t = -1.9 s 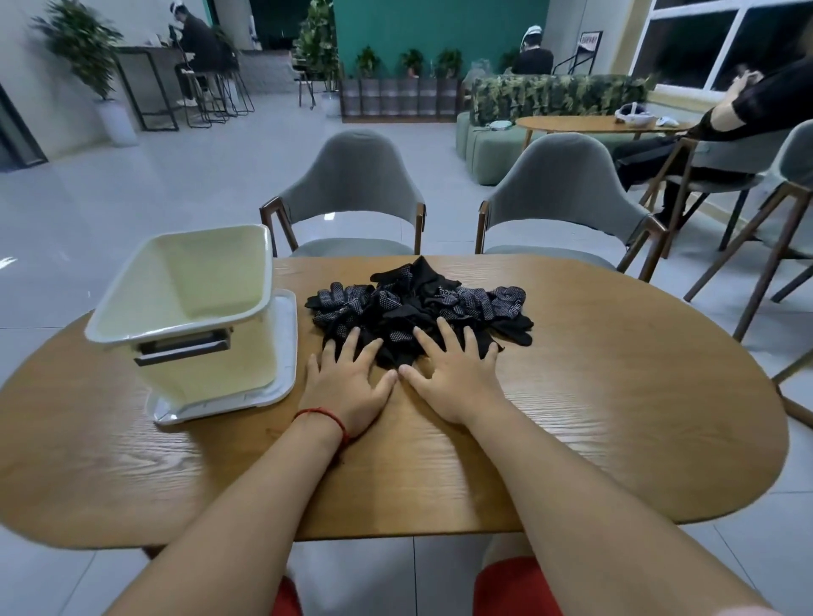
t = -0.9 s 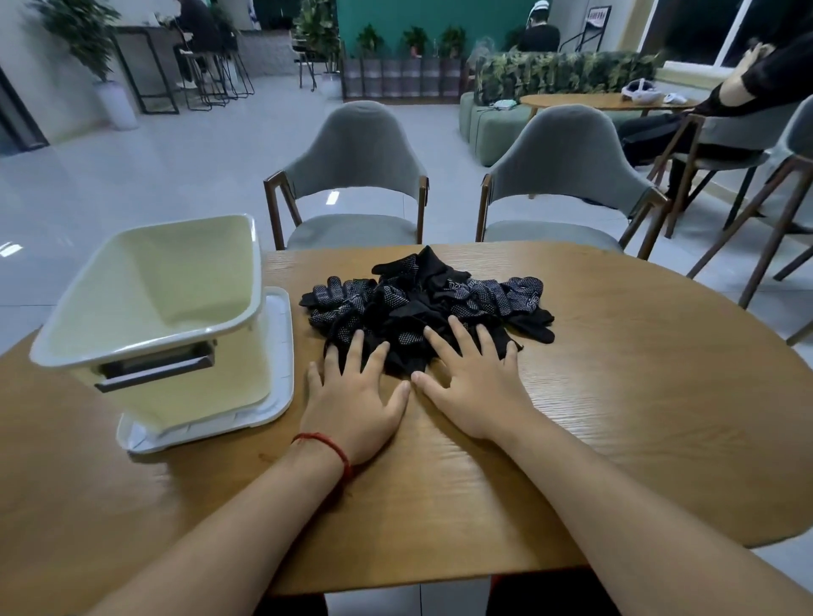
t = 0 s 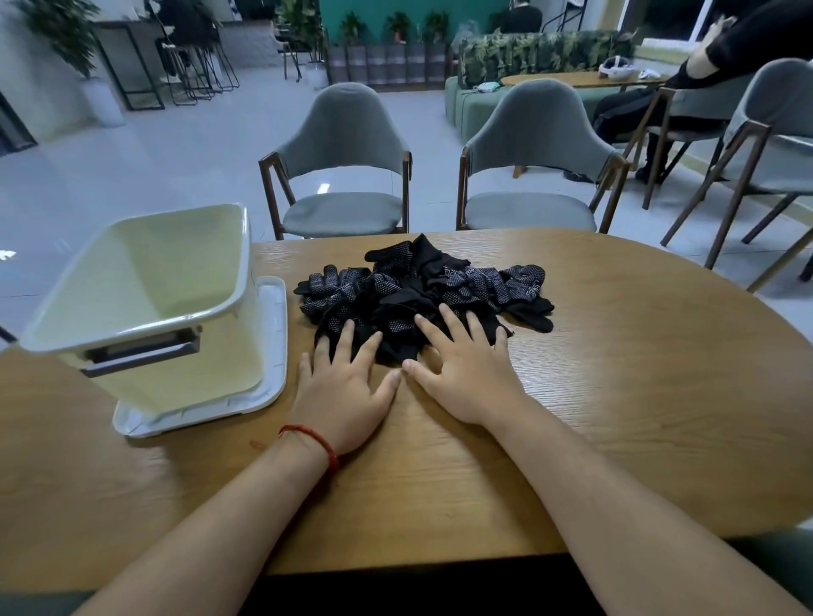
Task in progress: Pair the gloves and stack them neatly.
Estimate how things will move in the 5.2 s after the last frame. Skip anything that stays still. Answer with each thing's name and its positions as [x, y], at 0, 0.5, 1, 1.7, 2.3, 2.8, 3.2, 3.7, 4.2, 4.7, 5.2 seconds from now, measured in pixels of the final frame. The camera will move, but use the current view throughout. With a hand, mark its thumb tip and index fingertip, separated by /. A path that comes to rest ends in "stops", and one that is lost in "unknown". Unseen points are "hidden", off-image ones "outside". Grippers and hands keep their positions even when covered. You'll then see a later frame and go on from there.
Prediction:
black dotted work glove: hidden [468, 323] [471, 343] [447, 367] [455, 379] [437, 385] [470, 387] [458, 394] [461, 383] [496, 384] [507, 422]
left hand: [397, 368]/[378, 327] [384, 363]/[376, 330] [391, 389]/[394, 379] [477, 389]/[460, 357] [430, 364]/[441, 365] [418, 371]/[410, 342] [398, 367]/[390, 344] [400, 377]/[403, 374] [420, 378]/[410, 353] [405, 375]/[399, 352] [394, 372]/[396, 357]
right hand: [406, 359]/[418, 311] [456, 347]/[460, 316] [475, 365]/[464, 361] [457, 344]/[453, 336] [487, 327]/[484, 320] [467, 327]/[474, 318] [528, 348]/[522, 325] [506, 377]/[485, 350] [492, 349]/[498, 354] [532, 397]/[494, 386] [469, 393]/[467, 354]

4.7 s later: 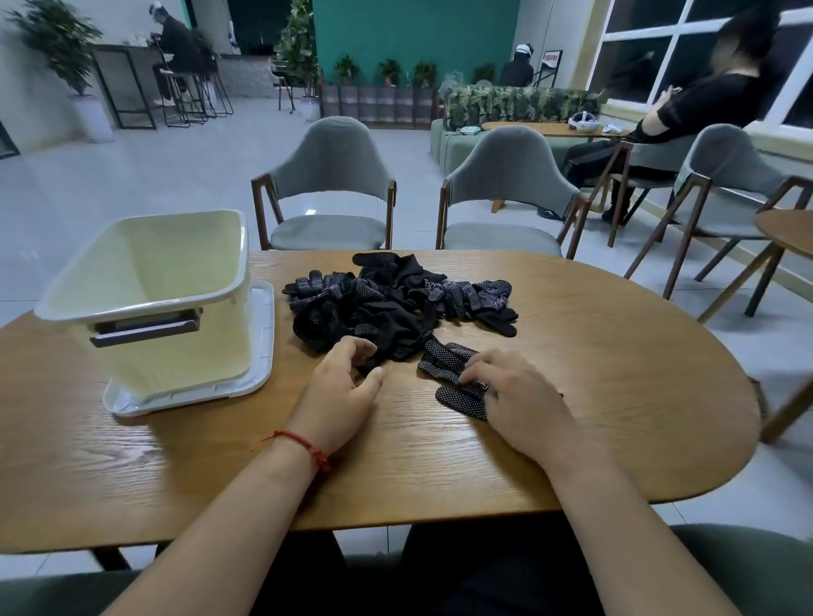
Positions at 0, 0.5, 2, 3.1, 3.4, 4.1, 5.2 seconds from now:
black dotted work glove: [462, 378] [470, 412] [486, 410] [486, 410] [486, 410] [486, 410] hidden
black dotted work glove: hidden hidden [388, 294] [403, 280] [495, 308] [510, 305] [500, 413]
left hand: [381, 366]/[376, 347] [370, 364]/[373, 351] [345, 381]/[353, 366] [347, 376]/[355, 364] [424, 401]/[427, 380] [452, 402]/[449, 379] [454, 415]/[448, 372]
right hand: [493, 391]/[461, 380] [438, 385]/[438, 353] [410, 254]/[417, 253] [422, 236]/[435, 233] [488, 242]/[485, 241] [508, 245]/[490, 245] [488, 432]/[463, 410]

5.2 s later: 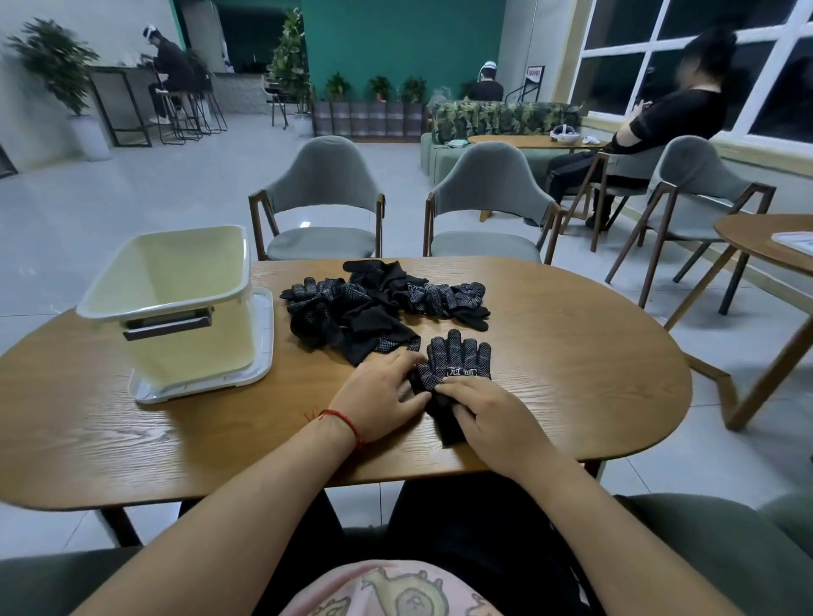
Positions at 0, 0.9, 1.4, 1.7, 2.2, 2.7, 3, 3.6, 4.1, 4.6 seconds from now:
black dotted work glove: [455, 378] [457, 389] [454, 396] [451, 395] [452, 385] stops
black dotted work glove: hidden hidden hidden [316, 329] [320, 333] [313, 348] [297, 348] [328, 330] [338, 337] [319, 347]
left hand: [429, 394]/[425, 359] [427, 392]/[421, 368] [396, 375]/[402, 365] [369, 366]/[375, 359] [337, 357]/[331, 356] [320, 339]/[314, 351] [274, 339]/[296, 354] [304, 295]/[334, 310] [343, 287]/[358, 301] [327, 345]/[329, 359]
right hand: [458, 407]/[438, 390] [483, 413]/[453, 401] [452, 353]/[452, 360] [414, 370]/[427, 342] [415, 368]/[429, 339] [415, 367]/[428, 338] [415, 368]/[428, 339] [394, 334]/[389, 323] [354, 279]/[334, 282] [338, 292]/[313, 308]

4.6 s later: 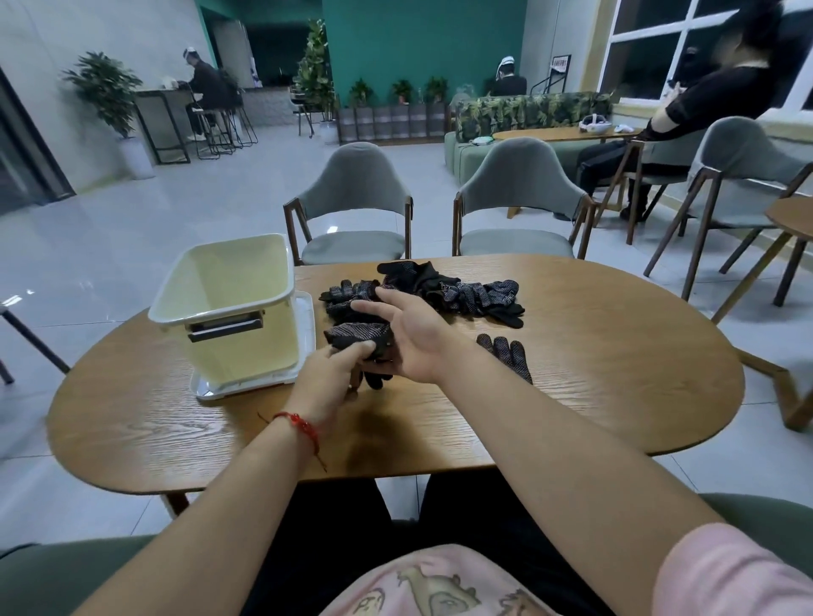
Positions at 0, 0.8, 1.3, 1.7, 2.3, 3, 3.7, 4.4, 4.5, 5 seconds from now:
black dotted work glove: [362, 345] [389, 388] [390, 393] [377, 403] [375, 405] [388, 398] stops
black dotted work glove: hidden [357, 330] [357, 330] [357, 330] [357, 330] [356, 329] [353, 308] [371, 289] [382, 284] [467, 278]
left hand: [369, 343]/[371, 356] [388, 381]/[374, 354] [404, 402]/[394, 366] [350, 369]/[350, 359] [346, 365]/[335, 338] [355, 375]/[360, 371] [362, 370]/[357, 365] [389, 378]/[385, 354] stops
right hand: [378, 293]/[354, 308] [382, 372]/[364, 335] [420, 353]/[401, 319] [370, 384]/[366, 358] [369, 383]/[368, 354] [374, 346]/[364, 336] [358, 278]/[361, 277] [378, 237]/[367, 236] [391, 237]/[380, 234] [481, 230]/[470, 228]

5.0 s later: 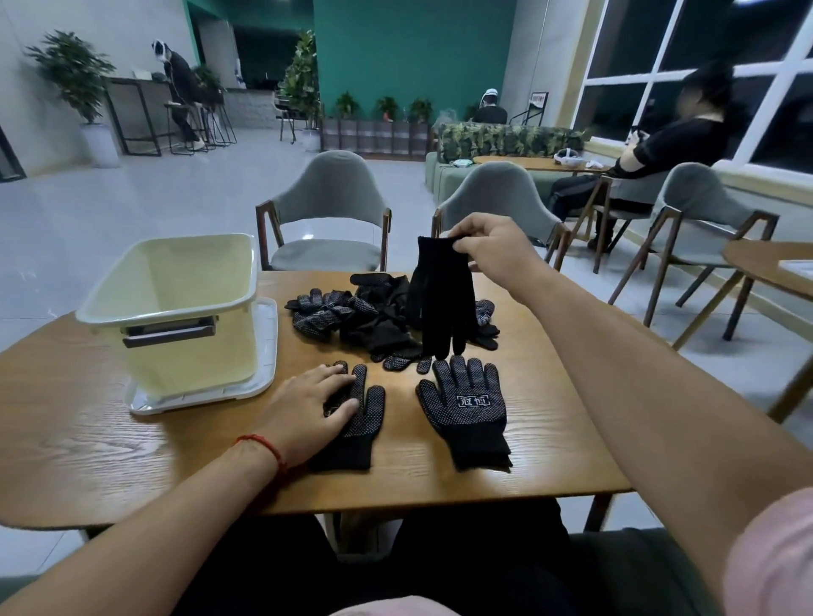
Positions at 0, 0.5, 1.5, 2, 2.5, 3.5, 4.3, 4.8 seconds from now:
black dotted work glove: [349, 419] [349, 419] [345, 429] [345, 431] [344, 431] [344, 432] [342, 423] [319, 419]
black dotted work glove: [443, 296] [467, 356] [465, 398] [468, 402] [470, 404] [466, 411] [465, 412] [457, 409]
left hand: [354, 399]/[353, 374] [354, 402]/[352, 376] [430, 428]/[435, 402] [424, 431]/[433, 400] [423, 432]/[433, 402] [422, 433]/[433, 402] [375, 406]/[360, 367] [317, 373]/[320, 380]
right hand: [461, 247]/[450, 244] [486, 333]/[477, 329] [481, 403]/[469, 400] [475, 425]/[469, 419] [478, 418]/[473, 414] [445, 393]/[458, 360] [427, 378]/[445, 352] [377, 356]/[371, 350]

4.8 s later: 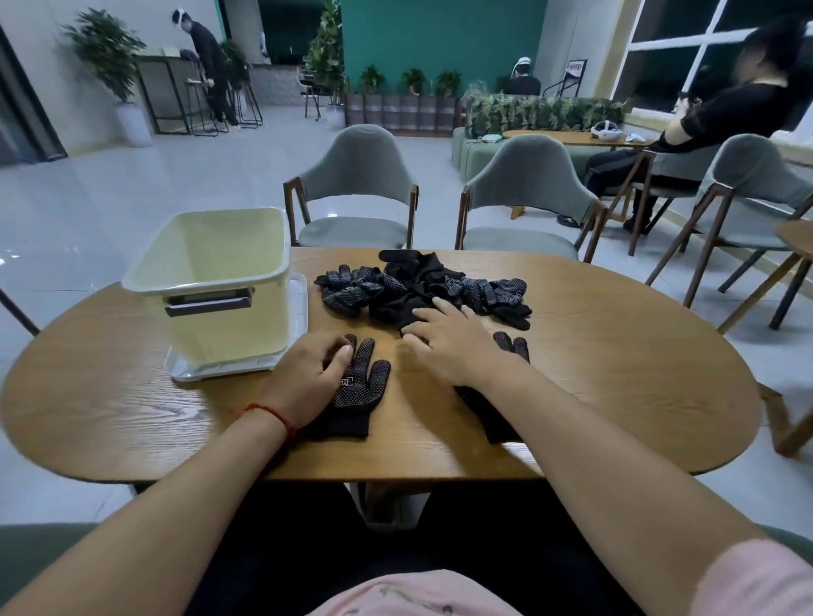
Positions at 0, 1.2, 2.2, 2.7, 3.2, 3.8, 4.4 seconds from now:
black dotted work glove: [409, 312] [413, 318] [402, 339] stops
black dotted work glove: hidden hidden [360, 301] [378, 302] [409, 256] [375, 258] [340, 265]
left hand: [348, 347]/[352, 354] [355, 356]/[351, 366] [357, 361]/[352, 367] [357, 366]/[353, 367] [357, 367]/[353, 368] [348, 370]/[352, 370] [313, 377]/[318, 372]
right hand: [408, 332]/[401, 326] [422, 319]/[415, 325] [398, 243]/[398, 244] [401, 309]/[402, 295] [418, 203]/[414, 198] [370, 226]/[366, 216] [343, 219]/[340, 220]

